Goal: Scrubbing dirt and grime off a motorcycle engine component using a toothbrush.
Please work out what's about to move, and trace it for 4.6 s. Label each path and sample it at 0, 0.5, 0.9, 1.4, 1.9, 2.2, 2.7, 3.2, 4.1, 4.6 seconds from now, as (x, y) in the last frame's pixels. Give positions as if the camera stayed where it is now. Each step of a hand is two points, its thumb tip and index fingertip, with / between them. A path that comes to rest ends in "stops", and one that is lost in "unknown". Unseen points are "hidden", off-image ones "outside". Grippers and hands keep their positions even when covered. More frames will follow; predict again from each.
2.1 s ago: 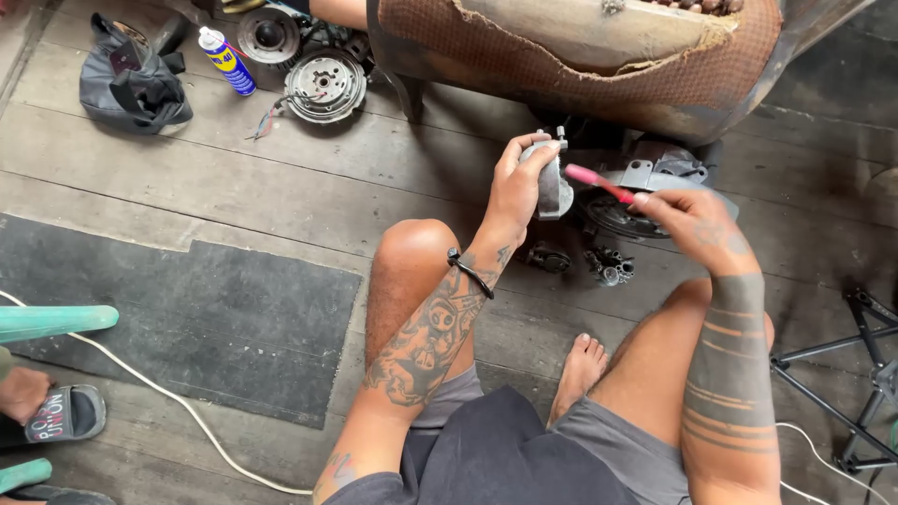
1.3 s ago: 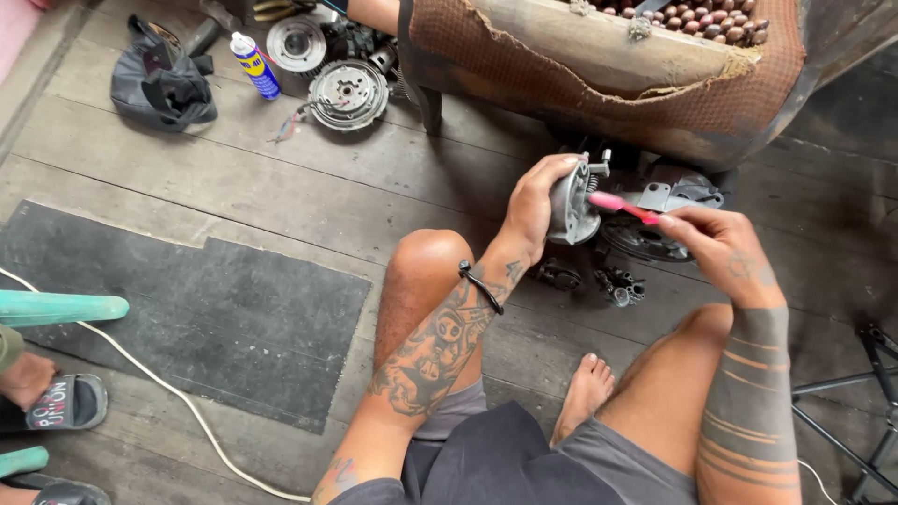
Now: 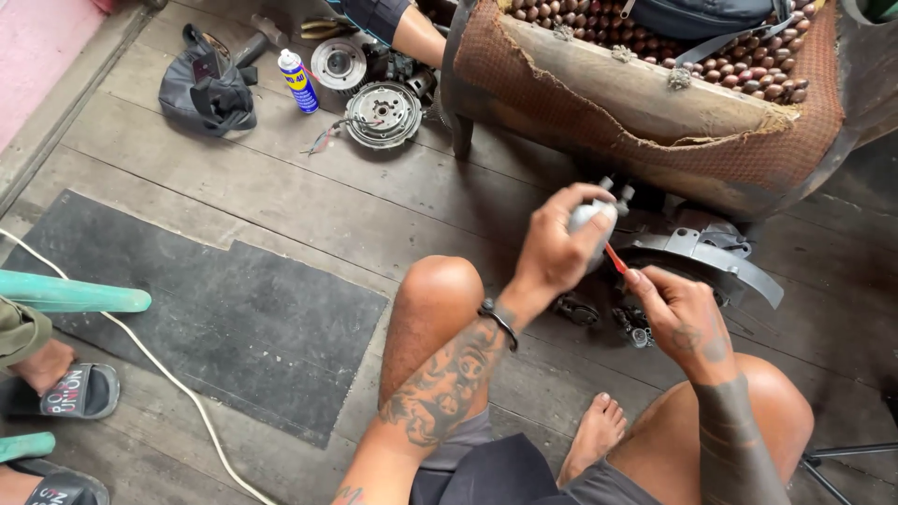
small silver metal engine cover: (593, 227) (592, 225) (597, 227) (606, 239) (599, 231) (604, 234) (608, 238) stops
red and pink toothbrush: (617, 262) (621, 268) (630, 270) (631, 267) (637, 270) (646, 274) (633, 272) (652, 271) (654, 273) (643, 276)
left hand: (605, 217)/(608, 204) (603, 214)/(609, 200) (607, 215)/(615, 203) (621, 223)/(625, 216) (610, 218)/(618, 208) (613, 220)/(626, 212) (617, 223)/(626, 217) (628, 219)/(636, 215) (620, 219)/(628, 216) (624, 225)/(629, 221)
right hand: (634, 276)/(640, 301) (644, 288)/(638, 317) (653, 287)/(651, 319) (645, 281)/(644, 307) (656, 285)/(656, 312) (669, 291)/(670, 323) (646, 287)/(652, 306) (676, 277)/(665, 302) (678, 282)/(673, 303) (664, 284)/(656, 309)

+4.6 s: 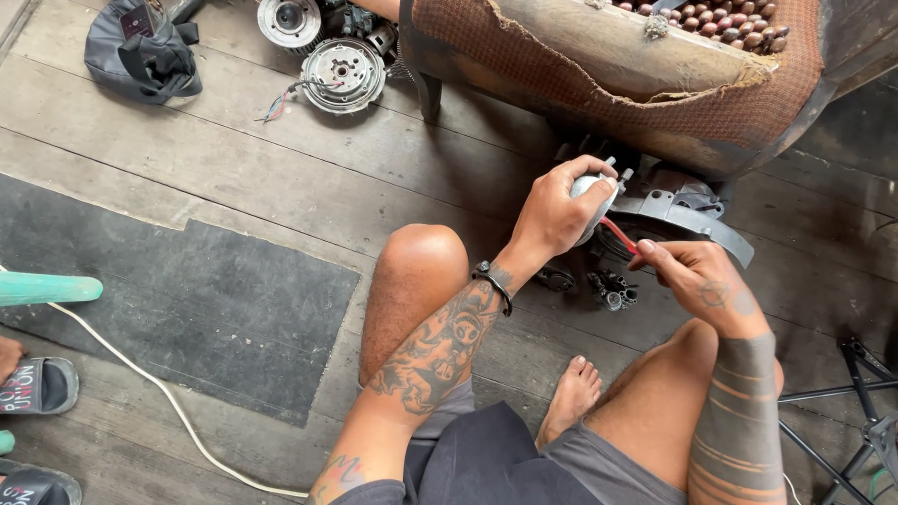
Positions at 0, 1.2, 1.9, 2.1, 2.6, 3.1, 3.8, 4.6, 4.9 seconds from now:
right hand: (646, 246)/(637, 272) (658, 242)/(647, 269) (657, 245)/(644, 277) (657, 247)/(643, 279) (659, 247)/(645, 282) (654, 247)/(644, 278) (660, 251)/(657, 283) (655, 241)/(652, 271) (652, 238)/(648, 268)

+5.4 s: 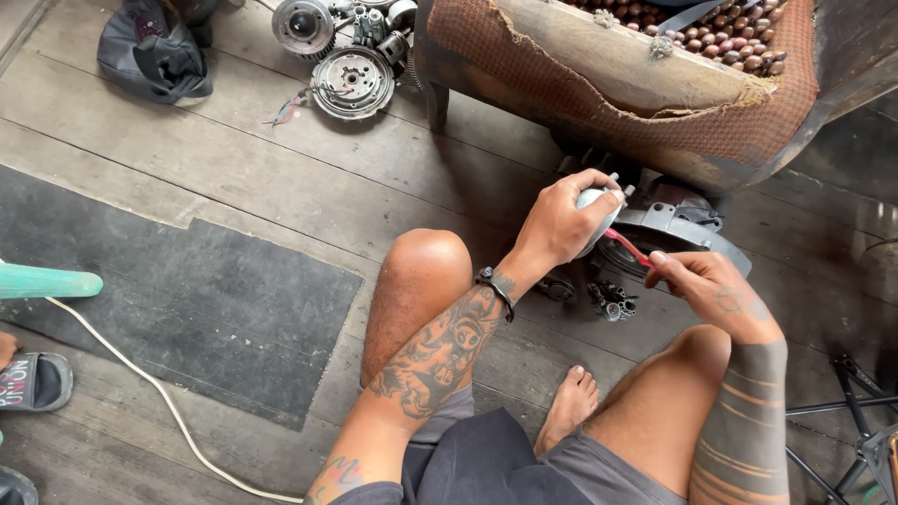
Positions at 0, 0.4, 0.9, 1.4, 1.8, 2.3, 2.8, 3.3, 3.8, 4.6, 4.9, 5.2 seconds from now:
red and pink toothbrush: (636, 252) (634, 247) (633, 251) (621, 248) (626, 244) (638, 234) (631, 247) (620, 247) (638, 237) (622, 242) stops
right hand: (657, 257)/(653, 292) (654, 251)/(651, 280) (652, 257)/(648, 290) (640, 255)/(631, 276) (646, 255)/(634, 280) (656, 244)/(646, 263) (655, 258)/(647, 278) (641, 257)/(634, 280) (660, 250)/(655, 269) (643, 254)/(638, 278) (642, 254)/(636, 276) (638, 254)/(629, 274)

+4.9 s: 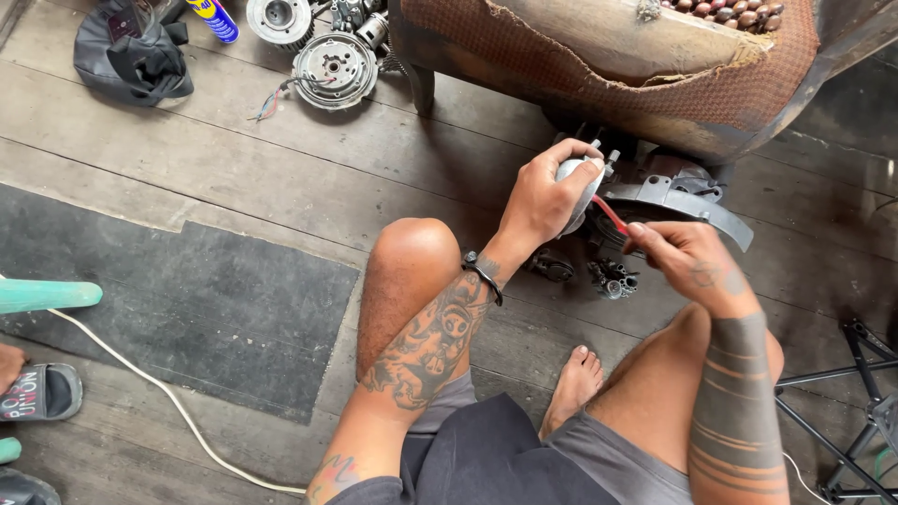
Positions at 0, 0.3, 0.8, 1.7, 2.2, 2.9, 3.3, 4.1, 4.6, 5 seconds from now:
right hand: (635, 229)/(630, 252) (630, 229)/(623, 251) (648, 224)/(640, 234) (642, 228)/(638, 239) (634, 226)/(628, 249) (631, 226)/(627, 252) (636, 225)/(630, 249) (632, 226)/(629, 257) (637, 225)/(631, 255) (634, 225)/(629, 250)

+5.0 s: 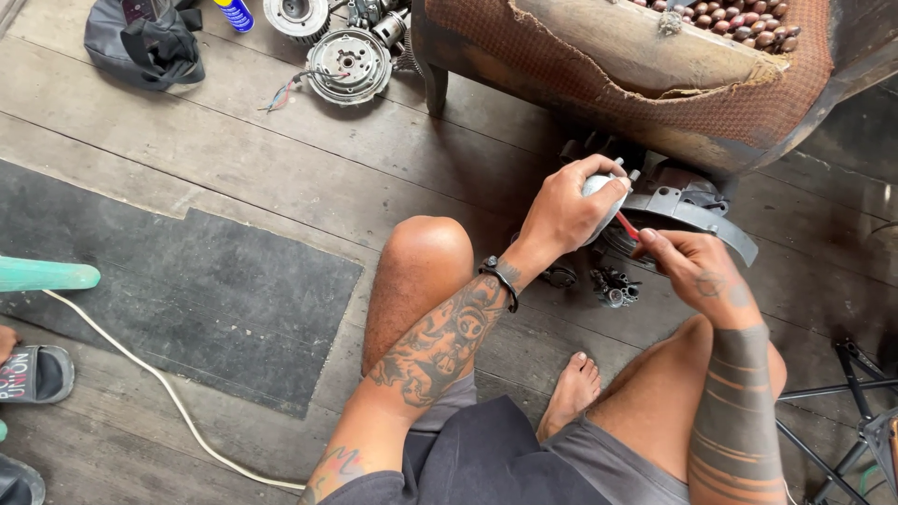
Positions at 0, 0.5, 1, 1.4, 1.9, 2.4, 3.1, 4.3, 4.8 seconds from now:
right hand: (647, 234)/(639, 258) (642, 233)/(635, 261) (642, 234)/(634, 261) (636, 233)/(629, 260) (655, 232)/(649, 252) (640, 233)/(637, 247) (641, 231)/(633, 256) (644, 230)/(636, 257) (663, 240)/(658, 264)

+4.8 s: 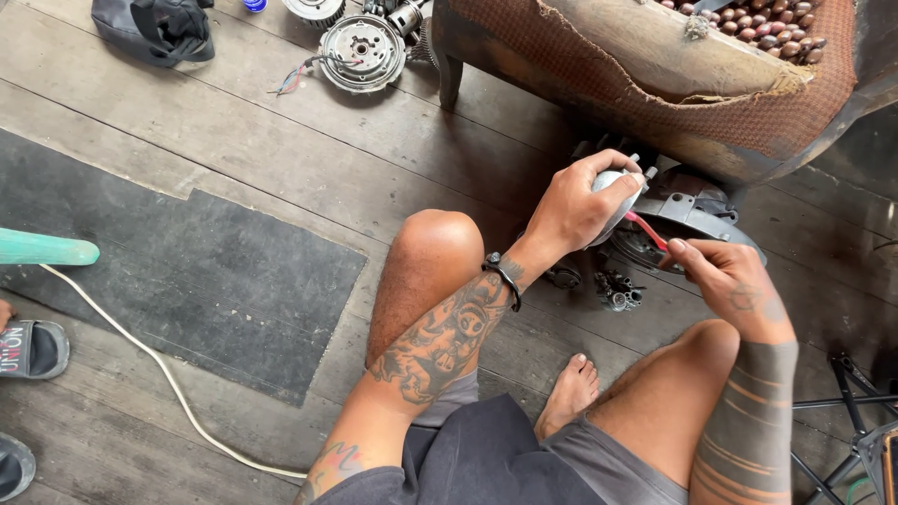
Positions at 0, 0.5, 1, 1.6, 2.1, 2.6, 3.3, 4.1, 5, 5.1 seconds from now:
red and pink toothbrush: (655, 237) (639, 235) (634, 235) (638, 238) (647, 235) (636, 235) (647, 230) (646, 231) (649, 234) (641, 233)
right hand: (674, 245)/(666, 269) (656, 243)/(646, 264) (649, 240)/(640, 263) (653, 248)/(646, 272) (662, 242)/(652, 260) (648, 238)/(637, 261) (661, 236)/(653, 250) (660, 239)/(660, 248) (667, 245)/(664, 255) (655, 242)/(651, 251)

